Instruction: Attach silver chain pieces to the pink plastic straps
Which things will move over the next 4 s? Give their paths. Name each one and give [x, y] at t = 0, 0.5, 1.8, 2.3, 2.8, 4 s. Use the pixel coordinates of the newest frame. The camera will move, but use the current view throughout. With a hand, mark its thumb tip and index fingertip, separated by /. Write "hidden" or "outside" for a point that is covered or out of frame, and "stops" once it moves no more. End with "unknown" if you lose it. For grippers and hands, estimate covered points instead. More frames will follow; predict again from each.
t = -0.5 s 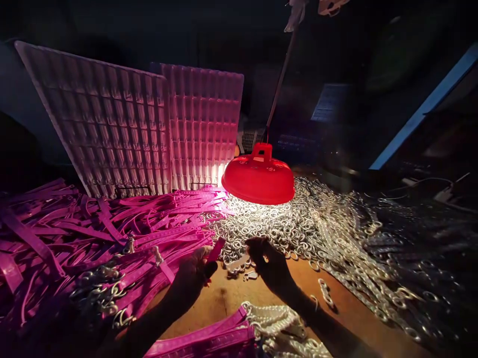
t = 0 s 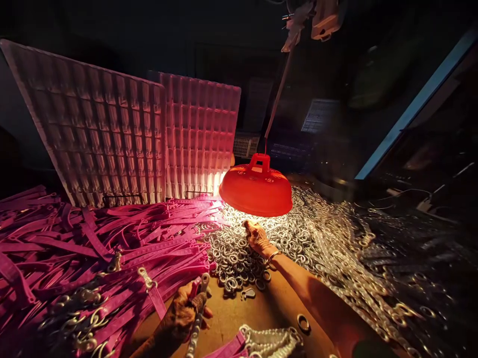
pink plastic strap: [193, 290] hidden [210, 293] [212, 290] [185, 323] [204, 292]
silver chain piece: [198, 316] [200, 280] [214, 288] [222, 291] [205, 292] [215, 282]
left hand: [210, 287]/[207, 291] [205, 278]/[209, 281] [216, 299]/[220, 301] unknown
right hand: [248, 232]/[244, 231] [246, 225]/[241, 225] [223, 276]/[223, 278] [218, 288]/[220, 288] [214, 297]/[215, 295] [216, 277]/[219, 281]

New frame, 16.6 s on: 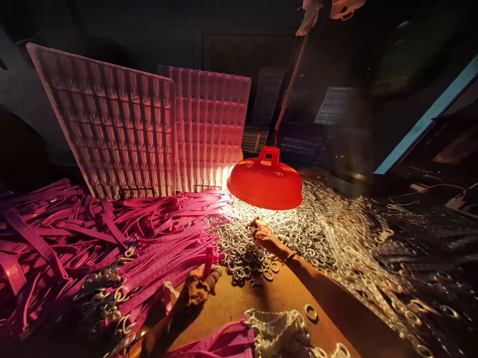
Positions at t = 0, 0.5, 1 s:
pink plastic strap: hidden [227, 281] [213, 265]
right hand: [252, 231]/[249, 229] [237, 283]/[240, 283] [229, 280]/[227, 274]

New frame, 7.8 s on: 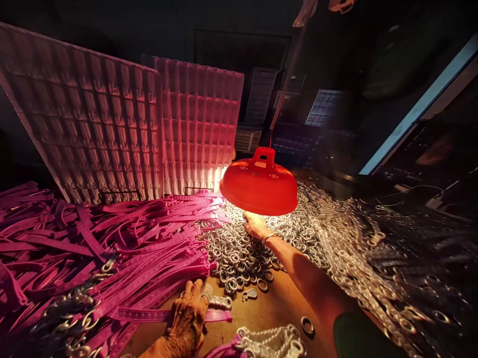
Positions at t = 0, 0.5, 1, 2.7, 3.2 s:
pink plastic strap: [166, 315] [166, 313] [149, 324] hidden [156, 324]
silver chain piece: [217, 300] [217, 296] [206, 291] hidden [200, 280]
left hand: [194, 327]/[208, 298] [201, 313]/[210, 298] [212, 300]/[212, 282] unknown
right hand: [250, 223]/[243, 221] [247, 226]/[247, 230] [246, 274]/[246, 279] [232, 237]/[233, 244] [216, 271]/[218, 277]

